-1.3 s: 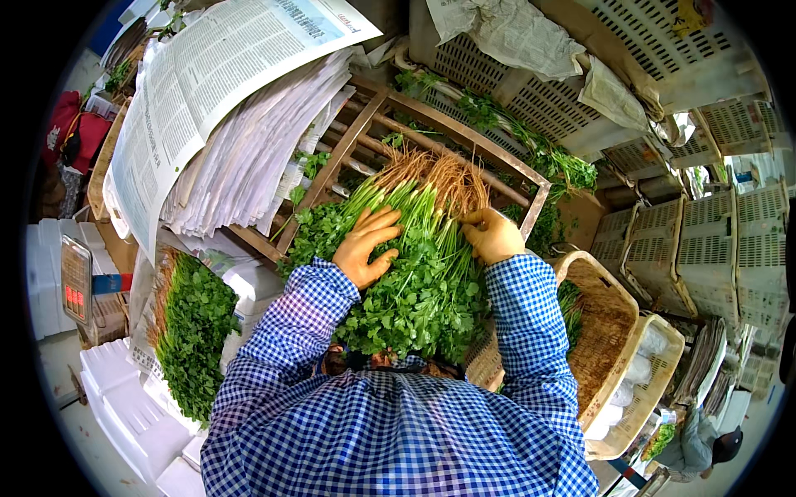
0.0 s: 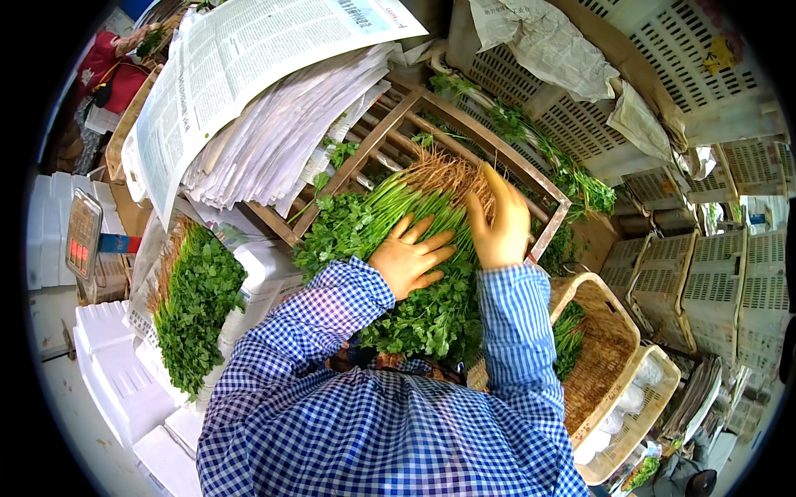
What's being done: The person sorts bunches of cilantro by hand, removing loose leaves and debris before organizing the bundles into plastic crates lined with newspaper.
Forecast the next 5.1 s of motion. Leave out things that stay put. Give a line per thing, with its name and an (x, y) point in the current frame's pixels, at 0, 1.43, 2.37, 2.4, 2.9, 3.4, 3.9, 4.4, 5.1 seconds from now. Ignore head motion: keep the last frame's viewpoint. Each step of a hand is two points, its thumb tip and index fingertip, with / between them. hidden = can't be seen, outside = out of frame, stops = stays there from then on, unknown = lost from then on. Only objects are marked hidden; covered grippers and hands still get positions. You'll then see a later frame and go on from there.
large cilantro bunch: (429, 255) (421, 257) (438, 255) (435, 254) (443, 257) (445, 258) (444, 261) (452, 262) (452, 262)
left hand: (437, 274)/(450, 248) (404, 206)/(394, 192) (404, 207)/(389, 187) (403, 206)/(388, 186) (464, 250)/(478, 212) (428, 235)/(445, 204) (438, 236)/(448, 203) (471, 282)/(475, 230) (451, 275)/(459, 241)
right hand: (472, 200)/(489, 173) (435, 193)/(440, 182) (554, 194)/(562, 189) (547, 205)/(556, 199) (470, 271)/(501, 240) (495, 257)/(511, 236) (474, 281)/(498, 251) (478, 277)/(493, 255) (480, 246)/(487, 247)

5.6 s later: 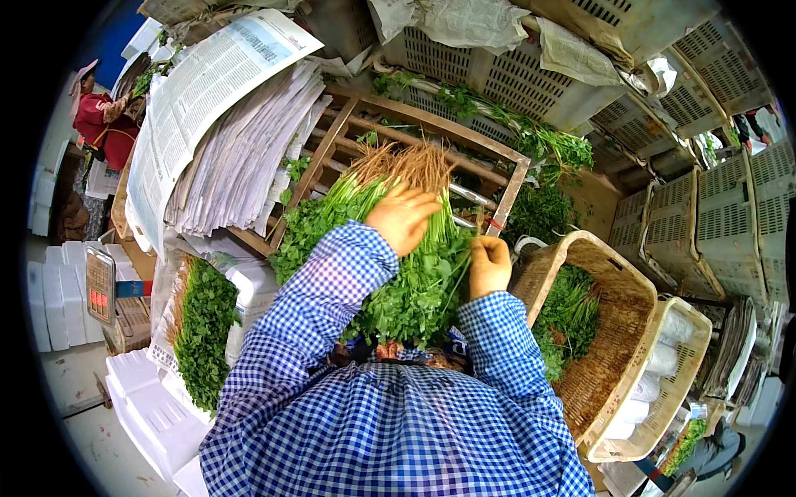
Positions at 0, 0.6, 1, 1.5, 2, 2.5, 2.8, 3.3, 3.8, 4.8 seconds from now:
large cilantro bunch: (404, 246) (404, 246) (404, 246) (404, 246) (394, 250) (398, 255) (398, 258) (426, 246) (419, 244) (173, 384)
single cilantro sprig: (470, 258) (454, 268) (519, 332) hidden hidden hidden hidden hidden hidden hidden
left hand: (427, 223)/(438, 205) (417, 229)/(461, 219) (416, 233)/(451, 228) (384, 175)/(381, 135) (376, 230)/(345, 197) (382, 231)/(351, 197) (390, 232)/(358, 198) (410, 224)/(379, 190) (395, 211)/(380, 194) (173, 401)/(166, 389)
right hand: (473, 239)/(474, 241) (465, 255)/(459, 251) (561, 302)/(549, 279) (491, 241)/(506, 219) (423, 245)/(445, 218) (451, 230)/(465, 210) (442, 230)/(467, 209) (490, 209)/(496, 194) (459, 205)/(471, 181) (187, 357)/(172, 327)

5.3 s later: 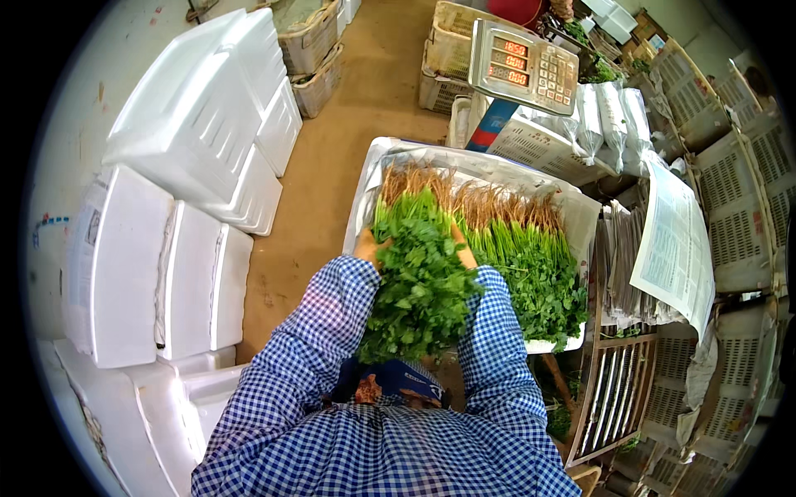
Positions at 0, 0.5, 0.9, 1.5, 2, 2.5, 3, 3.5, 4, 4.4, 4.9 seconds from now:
large cilantro bunch: (417, 261) (430, 277) (426, 282) (430, 275) (438, 283) (439, 283) (430, 296) (435, 288) (437, 283) (451, 269) (438, 260)
left hand: (388, 231)/(390, 225) (406, 259)/(393, 245) (395, 274)/(393, 264) (446, 303)/(481, 270) (434, 308)/(475, 284) (428, 312)/(470, 287) unknown
right hand: (430, 233)/(446, 213) (446, 261)/(465, 231) (447, 272)/(473, 241) (450, 264)/(469, 240) (509, 312)/(534, 331) (511, 301)/(547, 331) (506, 305)/(523, 335) (517, 305)/(537, 333) (462, 320)/(484, 322) (479, 348)/(501, 362) (450, 252)/(491, 246)

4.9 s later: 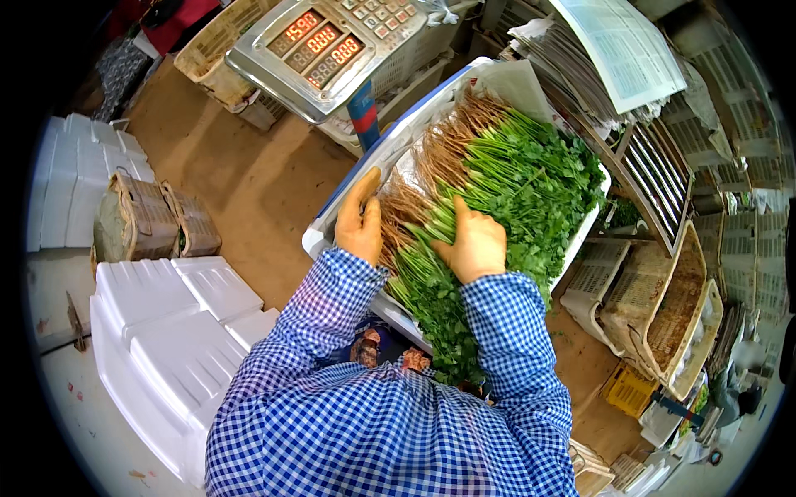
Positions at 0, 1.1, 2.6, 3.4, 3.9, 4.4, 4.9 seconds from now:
large cilantro bunch: (435, 263) (430, 271) (442, 266) (440, 269) (452, 269) stops
small cilantro bunch: (458, 221) (470, 223) (490, 213) (518, 235) (642, 342) (609, 333) (550, 122)
left hand: (375, 201)/(374, 173) (405, 250)/(419, 233) (437, 217)/(431, 188) (447, 231)/(451, 217) (444, 227)/(448, 217) (476, 234)/(480, 200) (520, 250)/(521, 212)
right hand: (436, 245)/(461, 199) (467, 224)/(482, 203) (462, 226)/(474, 206) (484, 230)/(501, 212) (649, 329)/(660, 312) (600, 319)/(616, 304) (532, 129)/(546, 110)

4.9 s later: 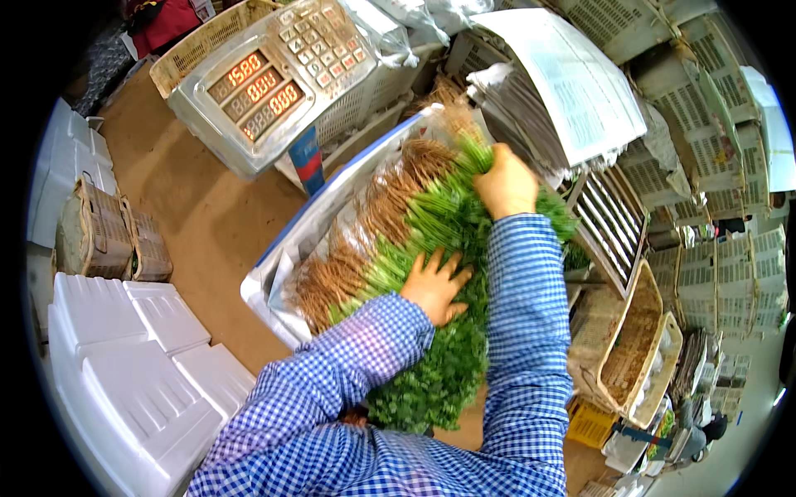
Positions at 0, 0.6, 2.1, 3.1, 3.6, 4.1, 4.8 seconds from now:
small cilantro bunch: (498, 176) (470, 193) stops
left hand: (461, 306)/(464, 267) (463, 310)/(463, 274) (440, 270)/(444, 236) (385, 355)/(418, 315) (391, 361)/(423, 326) (391, 360)/(423, 323) (377, 243)/(378, 221)
right hand: (478, 183)/(494, 163) (445, 222)/(453, 202) (451, 354)/(470, 317) (440, 367)/(470, 342) (451, 292)/(478, 287) (417, 269)/(422, 245) (416, 255)/(415, 248)

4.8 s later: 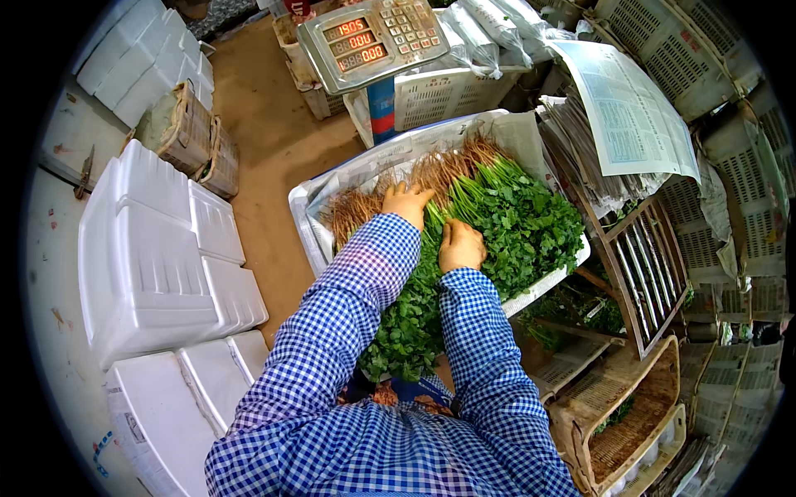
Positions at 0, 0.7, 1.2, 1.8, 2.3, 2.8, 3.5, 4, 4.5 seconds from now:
large cilantro bunch: (404, 273) (405, 275) (409, 269) (395, 273) (382, 275) (390, 271) (388, 278) stops
left hand: (419, 208)/(427, 191) (416, 203)/(423, 194) (402, 206)/(390, 181) (418, 265)/(394, 244) (434, 261)/(418, 241) (419, 275)/(389, 256) (418, 272)/(389, 255) (413, 269)/(387, 253) (413, 263)/(384, 247)
right hand: (448, 227)/(450, 223) (441, 201)/(448, 181) (435, 212)/(442, 195) (390, 219)/(382, 199) (384, 209)/(380, 198) (397, 205)/(395, 188) (416, 214)/(418, 210) (394, 211)/(404, 203) (409, 213)/(411, 209)

